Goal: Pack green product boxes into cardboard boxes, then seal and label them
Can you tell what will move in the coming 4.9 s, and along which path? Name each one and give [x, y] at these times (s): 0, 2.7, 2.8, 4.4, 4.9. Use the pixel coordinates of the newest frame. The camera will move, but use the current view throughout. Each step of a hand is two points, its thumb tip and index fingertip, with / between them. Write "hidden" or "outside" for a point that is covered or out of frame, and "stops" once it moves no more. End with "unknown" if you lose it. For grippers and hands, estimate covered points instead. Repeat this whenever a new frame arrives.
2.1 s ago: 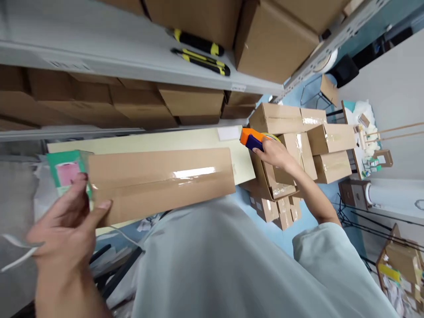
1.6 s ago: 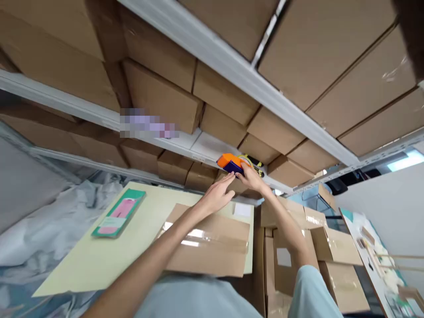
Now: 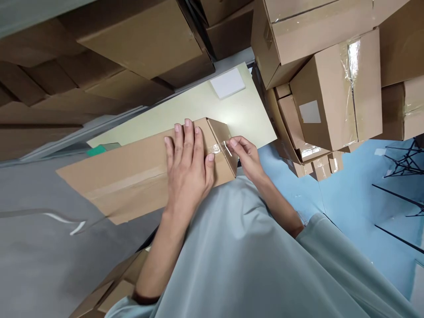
long cardboard box: [149, 172] [67, 206] [77, 179] [129, 178] [118, 157]
left hand: [215, 155]/[200, 124] outside [42, 227]/[63, 196] [35, 215]/[86, 184] [40, 213]/[62, 187]

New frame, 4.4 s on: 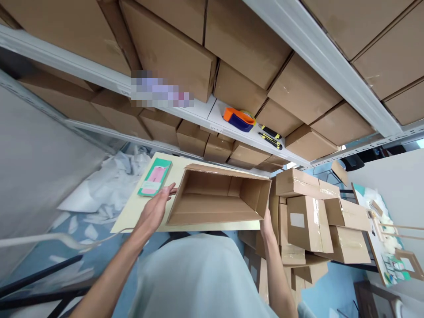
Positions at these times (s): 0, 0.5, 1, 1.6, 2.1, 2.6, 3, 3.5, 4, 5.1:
long cardboard box: [220, 198] [219, 185] [199, 194] outside hidden hidden hidden hidden hidden hidden
left hand: [169, 187]/[177, 187] [179, 188]/[172, 181] [135, 194]/[139, 192] unknown
right hand: [263, 202]/[254, 198] [257, 195]/[256, 199] [264, 203]/[261, 203] [185, 235]/[189, 226] outside unknown

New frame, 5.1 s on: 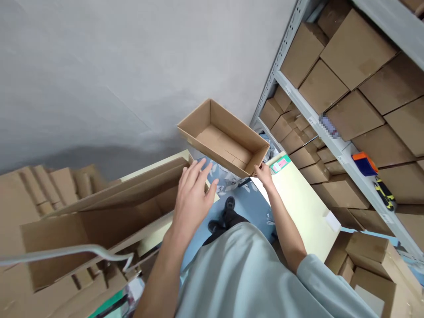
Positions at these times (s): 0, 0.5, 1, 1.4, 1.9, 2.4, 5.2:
empty flapless cardboard box: [223, 139] [221, 149] [219, 157] hidden hidden hidden hidden
cardboard box of bubble wrap: hidden hidden hidden hidden [149, 242] [149, 242] outside
left hand: [216, 182]/[215, 165] [240, 166]/[239, 159] [232, 167]/[230, 161] [209, 230]/[208, 216] outside/[171, 315] outside/[170, 308] outside

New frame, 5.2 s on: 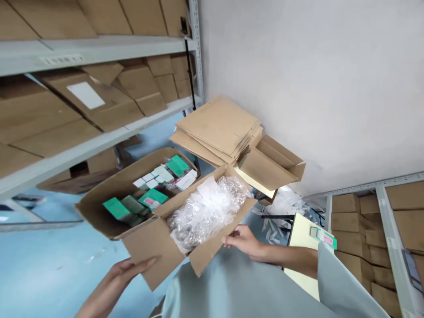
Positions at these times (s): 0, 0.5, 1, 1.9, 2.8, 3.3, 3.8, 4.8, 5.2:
cardboard box of bubble wrap: [199, 219] [264, 173] [335, 107] [306, 123] [286, 136] [277, 141] stops
clear bubble wrap piece: hidden hidden hidden hidden hidden hidden [277, 151] [284, 141] [281, 143]
right hand: [218, 240]/[223, 241] [309, 212]/[304, 219] [374, 129]/[364, 144] [357, 126]/[350, 135] [310, 152]/[308, 154] [298, 158]/[298, 157] [279, 145]/[283, 142] [295, 126]/[295, 129] [288, 133]/[291, 128]

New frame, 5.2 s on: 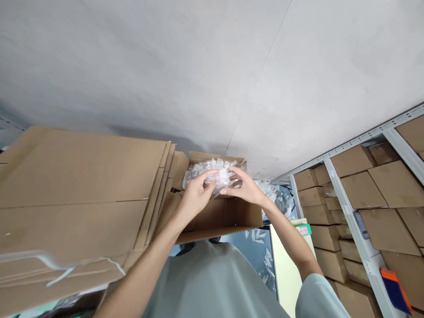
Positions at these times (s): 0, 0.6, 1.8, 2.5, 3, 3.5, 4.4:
clear bubble wrap piece: [221, 179] [223, 184] [213, 214] stops
white paper scrap: [230, 143] [230, 143] [230, 143] [230, 143] [207, 171] [210, 164] [230, 182]
left hand: [217, 179]/[220, 174] [212, 179]/[210, 176] [178, 200]/[176, 191] [182, 200]/[184, 191] [178, 203]/[180, 191] [169, 201]/[169, 186] [203, 179]/[198, 162]
right hand: [219, 192]/[223, 170] [238, 191]/[235, 194] [237, 187]/[234, 183] [224, 180]/[221, 171] [227, 168]/[227, 170] [243, 163]/[242, 162] [253, 175]/[254, 175]

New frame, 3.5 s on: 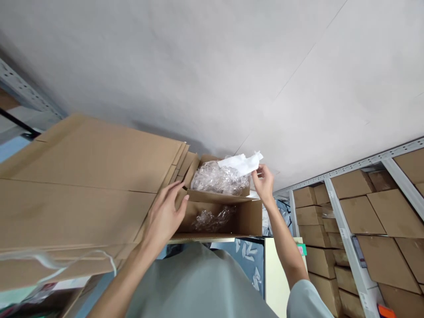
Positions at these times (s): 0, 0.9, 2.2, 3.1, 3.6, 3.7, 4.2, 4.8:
long cardboard box: [215, 218] [215, 218] [211, 218] [306, 309] outside outside [323, 310] [323, 301]
white paper scrap: [242, 163] [258, 179] hidden hidden hidden hidden hidden hidden
left hand: [185, 196]/[185, 182] [215, 180]/[212, 164] [171, 214]/[168, 212] [303, 280]/[296, 262] [333, 288]/[328, 276] [333, 285]/[329, 273] [301, 255]/[298, 242] [301, 253]/[297, 247]
right hand: [253, 170]/[252, 169] [261, 182]/[262, 182] [262, 226]/[261, 230] outside outside outside outside [355, 280]/[349, 281]

